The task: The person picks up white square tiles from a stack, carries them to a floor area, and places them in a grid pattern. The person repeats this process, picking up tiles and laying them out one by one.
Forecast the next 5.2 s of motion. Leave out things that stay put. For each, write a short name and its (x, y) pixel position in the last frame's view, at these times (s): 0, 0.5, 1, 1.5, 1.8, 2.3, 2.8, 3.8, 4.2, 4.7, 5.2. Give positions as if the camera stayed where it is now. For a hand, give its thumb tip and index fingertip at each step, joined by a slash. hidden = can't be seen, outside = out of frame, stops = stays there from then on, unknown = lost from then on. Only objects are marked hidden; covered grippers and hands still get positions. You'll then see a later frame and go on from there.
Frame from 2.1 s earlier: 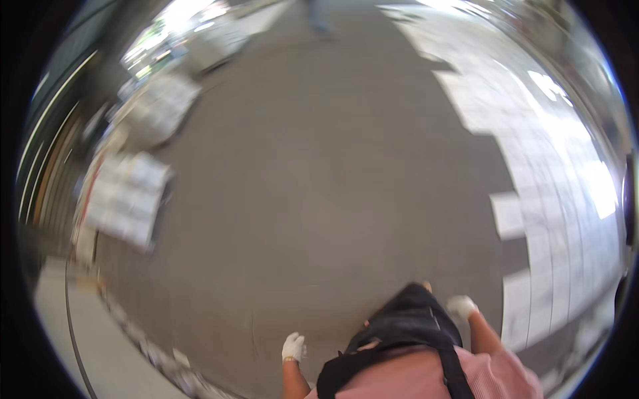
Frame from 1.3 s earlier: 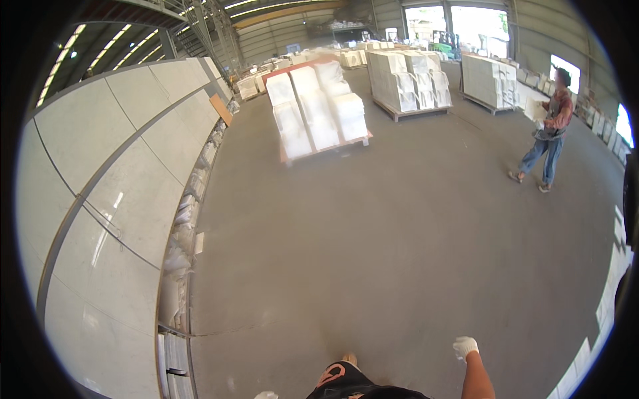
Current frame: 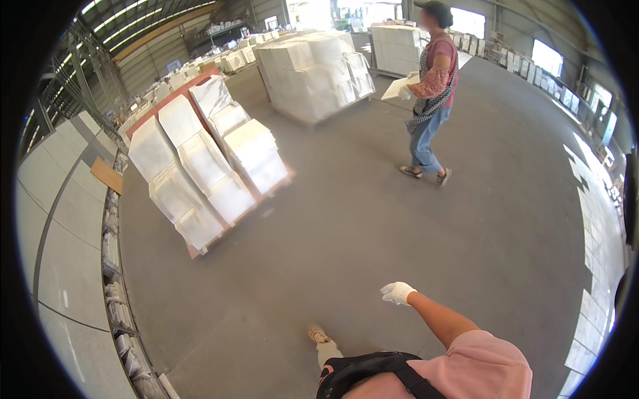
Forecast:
plain white square tile: (182, 122) (182, 122) (182, 122) (182, 122) (182, 122) (182, 122) (182, 122) (182, 122) (183, 121) (190, 129) (193, 133)
left hand: (280, 390)/(286, 392) (227, 320)/(227, 319) (229, 264)/(230, 266) (218, 271)/(219, 274) (199, 212)/(199, 214) (208, 163)/(209, 167) (212, 172)/(212, 178) (163, 116)/(159, 125) (162, 116)/(159, 123) (170, 130)/(166, 133) (172, 139)/(171, 142)
right hand: (387, 303)/(383, 299) (398, 329)/(396, 328) (346, 245)/(344, 244) (306, 193)/(307, 194) (302, 193)/(305, 194) (292, 166)/(295, 165) (269, 139)/(271, 134) (192, 100)/(196, 103) (189, 99)/(194, 104) (200, 118)/(202, 118) (201, 114)/(204, 117)

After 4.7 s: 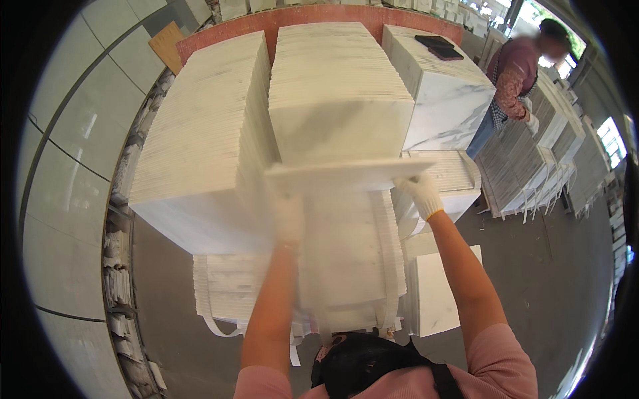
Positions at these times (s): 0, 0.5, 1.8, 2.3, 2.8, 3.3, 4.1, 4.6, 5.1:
plain white square tile: (349, 178) (359, 214) (394, 288) (279, 297) (280, 361) (279, 347) (287, 377) (298, 377) (301, 372)
grey-veined white square tile: (447, 113) (447, 113) (447, 113) (447, 113) (447, 113) (447, 113) (442, 115) (446, 126) (472, 161)
left hand: (294, 177)/(277, 165) (293, 218)/(285, 210) (338, 246)/(346, 242) (212, 246)/(226, 243) (237, 330)/(248, 328) (239, 330)/(248, 332) (247, 380)/(251, 381) (258, 379)/(258, 379) (257, 363)/(260, 364)
right hand: (397, 178)/(398, 172) (426, 228)/(420, 221) (475, 291)/(457, 281) (351, 341)/(339, 335) (349, 385)/(343, 374) (443, 201)/(440, 187) (469, 92)/(460, 79) (470, 112)/(468, 107) (501, 160)/(496, 149)

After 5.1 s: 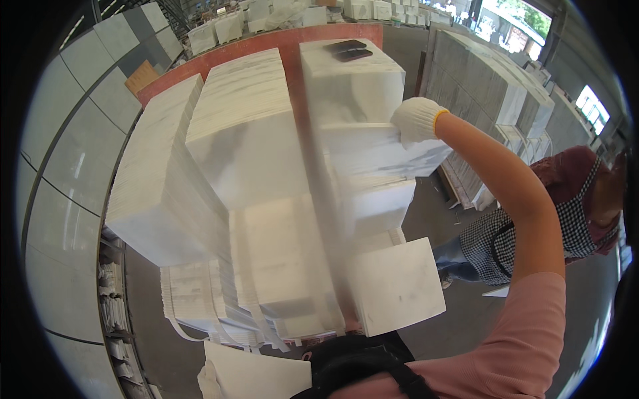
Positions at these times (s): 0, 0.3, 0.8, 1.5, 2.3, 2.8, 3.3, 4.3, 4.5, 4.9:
plain white square tile: (260, 374) (242, 361) (248, 347) outside (408, 398) outside outside hidden hidden hidden
grey-veined white square tile: (384, 152) (431, 277) outside outside outside outside outside outside hidden hidden
left hand: (207, 357)/(214, 361) (199, 323)/(203, 335) (231, 297)/(233, 288) outside/(370, 391) (462, 396)/(454, 390) outside outside unknown
right hand: (409, 142)/(405, 132) (450, 284)/(458, 264) outside unknown

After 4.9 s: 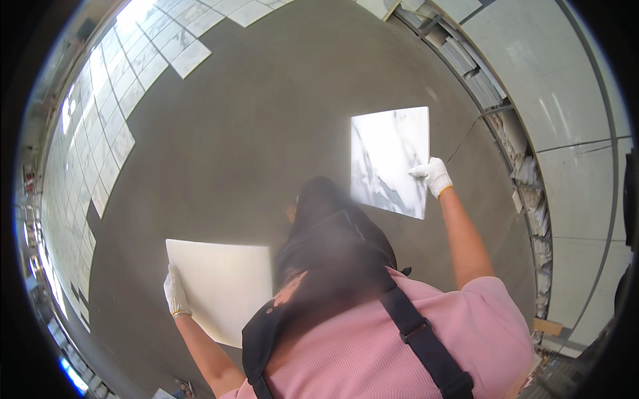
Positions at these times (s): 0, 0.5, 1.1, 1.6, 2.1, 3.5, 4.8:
plain white square tile: (222, 287) (182, 205) (149, 113) (134, 89) (137, 93) (172, 73) (175, 70)
grey-veined white square tile: (389, 162) (332, 77) (273, 14) outside outside (208, 23) (221, 37)
left hand: (169, 264)/(179, 264) (134, 187)/(144, 196) (117, 105)/(124, 116) (112, 80)/(118, 90) (115, 93)/(120, 102) (151, 87)/(153, 89) (157, 83)/(159, 85)
right hand: (412, 171)/(412, 167) (354, 96)/(362, 92) (303, 29)/(312, 27) (269, 10)/(277, 10) (237, 1)/outside (224, 24)/(224, 25) (240, 30)/(246, 29)

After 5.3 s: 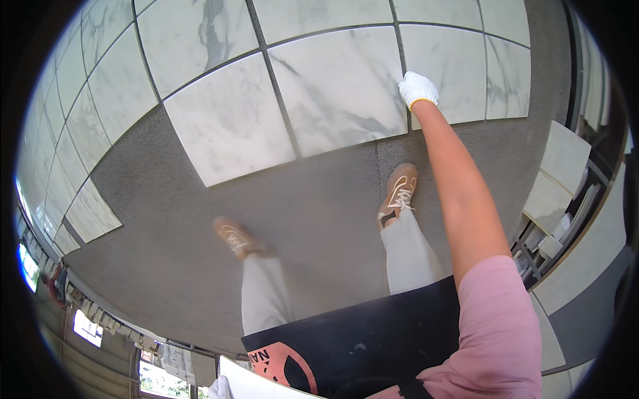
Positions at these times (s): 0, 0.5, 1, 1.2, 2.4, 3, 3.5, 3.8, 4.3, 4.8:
plain white square tile: (260, 386) (259, 390) outside outside outside (136, 388) (112, 362) (98, 344) (101, 257) (115, 198)
left hand: (220, 367)/(229, 374) (218, 369)/(227, 375) (220, 365)/(233, 364) (222, 367)/(238, 365) (163, 376)/(164, 372) (134, 365)/(132, 356) (113, 345)/(115, 332) (102, 324)/(105, 311) (107, 247)/(112, 238) (116, 201)/(119, 193)
right hand: (401, 83)/(407, 83) (415, 154)/(414, 153) outside outside (166, 371)/(175, 354) (128, 359)/(145, 341) (106, 331)/(117, 317) (101, 316)/(109, 297) (128, 233)/(136, 214) (138, 173)/(146, 160)

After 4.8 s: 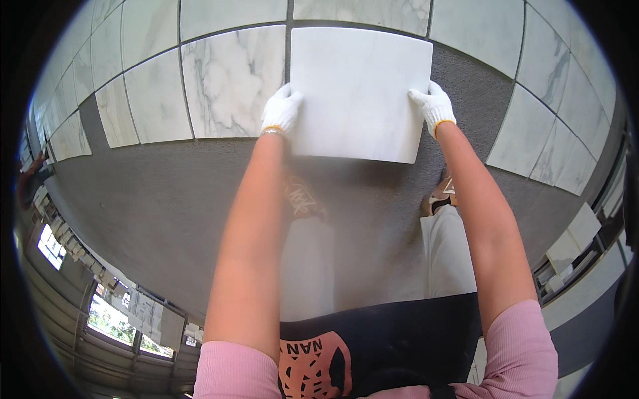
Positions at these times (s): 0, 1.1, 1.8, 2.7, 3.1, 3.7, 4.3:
plain white square tile: (359, 94) (351, 84) stops
left hand: (300, 95)/(299, 87) (284, 83)/(277, 84) (309, 132)/(285, 121) (304, 129)/(284, 119) (303, 155)/(290, 141) (272, 334)/(269, 322) (199, 336)/(197, 319)
right hand: (410, 92)/(416, 85) (403, 87)/(418, 85) (408, 91)/(420, 91) (392, 130)/(410, 124) (395, 171)/(411, 154) (439, 291)/(443, 265) (440, 368)/(454, 347)

